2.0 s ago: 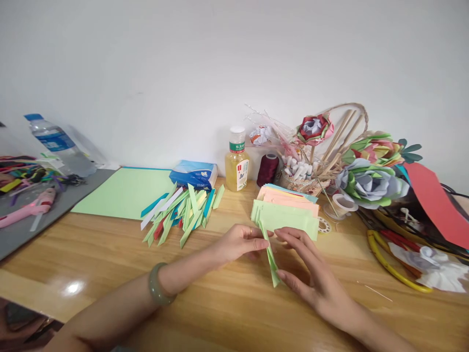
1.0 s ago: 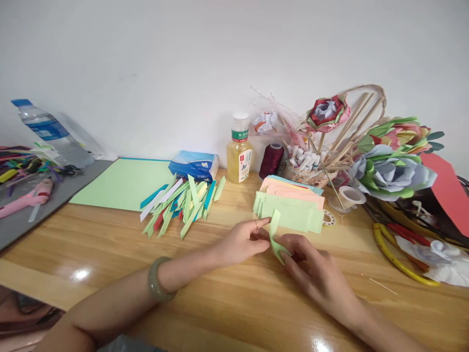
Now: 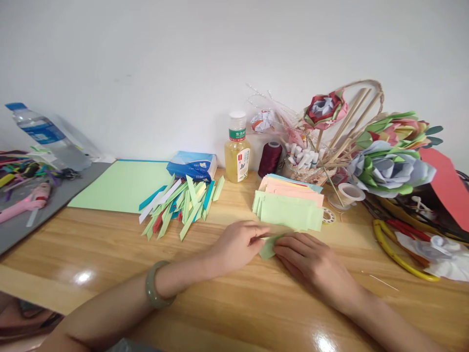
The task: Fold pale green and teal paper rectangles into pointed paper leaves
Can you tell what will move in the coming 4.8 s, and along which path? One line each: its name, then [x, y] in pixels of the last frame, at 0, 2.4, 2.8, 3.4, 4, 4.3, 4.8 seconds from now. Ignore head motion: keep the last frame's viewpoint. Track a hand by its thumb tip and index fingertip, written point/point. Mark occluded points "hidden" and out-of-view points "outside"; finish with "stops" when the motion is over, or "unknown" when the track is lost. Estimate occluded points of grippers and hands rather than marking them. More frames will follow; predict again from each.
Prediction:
pale green paper being folded into a leaf: [272, 242] [272, 243] [272, 243] [280, 249] [287, 280] [287, 280] [281, 284]
left hand: [261, 239]/[274, 230] [254, 261]/[260, 262] [253, 264]/[258, 266] [256, 260]/[256, 257] [258, 256]/[264, 253] [260, 258]/[262, 257] [265, 263]/[261, 256]
right hand: [281, 255]/[274, 255] [275, 254]/[278, 266] [276, 255]/[277, 264] [285, 277]/[268, 271] [282, 252]/[277, 249] [281, 251]/[275, 248] [280, 255]/[271, 257]

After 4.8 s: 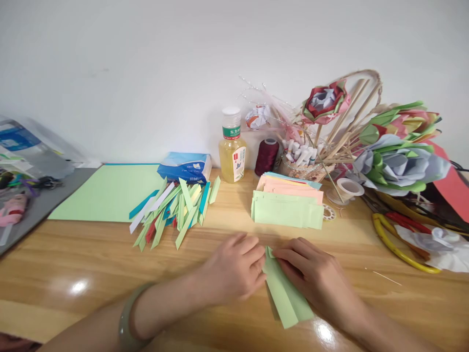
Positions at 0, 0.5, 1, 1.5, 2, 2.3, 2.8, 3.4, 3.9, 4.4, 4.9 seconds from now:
pale green paper being folded into a leaf: [286, 289] [284, 292] [285, 292] [286, 292] [286, 292] [286, 290] [278, 259] [277, 245] stops
left hand: [268, 268]/[263, 259] [267, 257]/[264, 262] [266, 258]/[265, 260] [264, 259]/[267, 259] [264, 259]/[265, 259] [263, 258]/[265, 259] [266, 263]/[268, 261] [264, 267]/[263, 267] [263, 267]/[261, 274] [265, 266]/[268, 267] [269, 267]/[267, 266]
right hand: [283, 258]/[274, 260] [284, 261]/[275, 261] [283, 264]/[275, 260] [285, 264]/[275, 262] [292, 266]/[274, 259] [302, 266]/[286, 273] [292, 270]/[287, 278] [286, 266]/[280, 270] [285, 256]/[288, 268] [284, 254]/[289, 267] [286, 254]/[290, 261]

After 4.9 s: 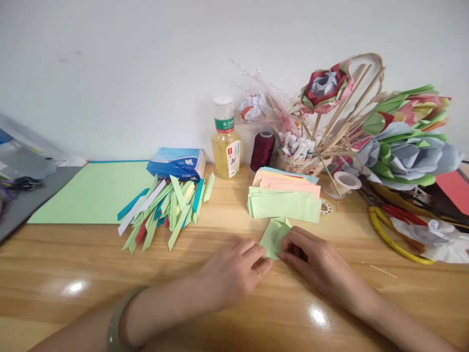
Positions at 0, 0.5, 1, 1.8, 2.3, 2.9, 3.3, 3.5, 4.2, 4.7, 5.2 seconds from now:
pale green paper being folded into a leaf: [273, 239] [276, 252] [286, 278] [284, 283] [285, 284] [285, 283] [279, 267] [268, 248] [269, 248] [268, 246] [268, 243]
left hand: [266, 265]/[264, 264] [260, 259]/[259, 256] [263, 261]/[268, 256] [263, 261]/[266, 256] [262, 261]/[266, 257] [261, 262]/[267, 258] [252, 258]/[256, 257] [249, 259]/[246, 263] [251, 252]/[246, 258] [254, 250]/[250, 257] [257, 254]/[255, 255]
right hand: [283, 250]/[287, 257] [286, 281]/[271, 277] [285, 247]/[280, 244] [288, 262]/[274, 255] [287, 263]/[273, 261] [295, 257]/[278, 258] [318, 249]/[303, 251] [304, 253]/[290, 247] [295, 258]/[285, 251] [292, 255]/[286, 259] [292, 253]/[286, 260]

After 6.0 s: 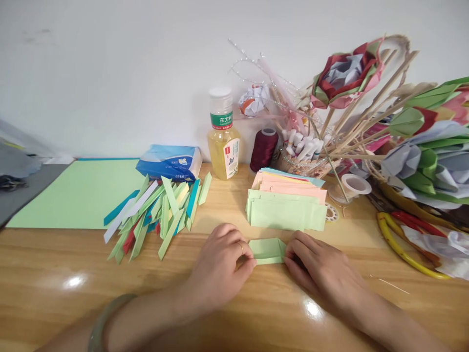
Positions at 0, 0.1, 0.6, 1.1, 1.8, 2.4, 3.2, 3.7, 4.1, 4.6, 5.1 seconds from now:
pale green paper being folded into a leaf: [266, 251] [265, 251] [264, 249] [264, 249] [266, 250] [267, 251] [261, 265] [260, 269] [266, 261] [266, 256] [266, 254]
left hand: [253, 255]/[252, 265] [251, 254]/[251, 264] [246, 253]/[248, 262] [245, 255]/[246, 261] [256, 263]/[267, 263] [243, 267]/[249, 266] [253, 273]/[262, 253] [250, 259]/[258, 265] [250, 261]/[256, 261] [254, 270]/[251, 265] [253, 259]/[252, 264]
right hand: [288, 252]/[291, 263] [286, 251]/[290, 262] [285, 246]/[289, 256] [284, 246]/[289, 256] [292, 269]/[279, 265] [309, 273]/[281, 264] [293, 270]/[270, 252] [289, 278]/[277, 271] [299, 275]/[281, 263] [290, 257]/[286, 263] [287, 254]/[286, 261]

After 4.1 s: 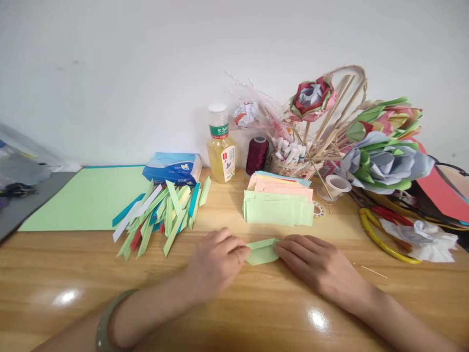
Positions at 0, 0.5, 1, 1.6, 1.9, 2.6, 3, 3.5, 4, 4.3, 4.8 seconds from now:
left hand: [247, 252]/[252, 254] [251, 263]/[248, 257] [250, 253]/[249, 256] [245, 249]/[244, 256] [245, 251]/[244, 256] [246, 250]/[243, 256] [245, 248]/[244, 256] [244, 250]/[243, 255] [256, 255]/[261, 254] [254, 258]/[256, 256] [250, 259]/[259, 254]
right hand: [289, 262]/[275, 255] [282, 248]/[280, 254] [280, 246]/[279, 253] [279, 243]/[281, 252] [280, 244]/[282, 252] [278, 245]/[280, 255] [278, 244]/[280, 254] [277, 243]/[281, 251] [283, 262]/[265, 257] [283, 260]/[261, 253] [287, 262]/[263, 252]

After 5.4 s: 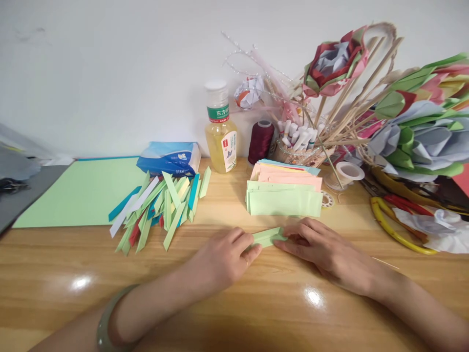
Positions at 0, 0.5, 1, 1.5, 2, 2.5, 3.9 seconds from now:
pale green paper being folded into a leaf: [266, 238] [266, 239] [262, 240] [266, 242] [263, 243] [271, 239] [253, 227]
left hand: [251, 253]/[258, 247] [252, 251]/[254, 249] [255, 254]/[257, 252] [255, 242]/[261, 245] [248, 239]/[250, 243] [252, 251]/[259, 242] [237, 234]/[247, 224]
right hand: [297, 250]/[270, 240] [309, 243]/[286, 239] [282, 255]/[268, 235] [278, 242]/[278, 246] [274, 232]/[278, 239] [278, 227]/[287, 233] [291, 228]/[285, 230]

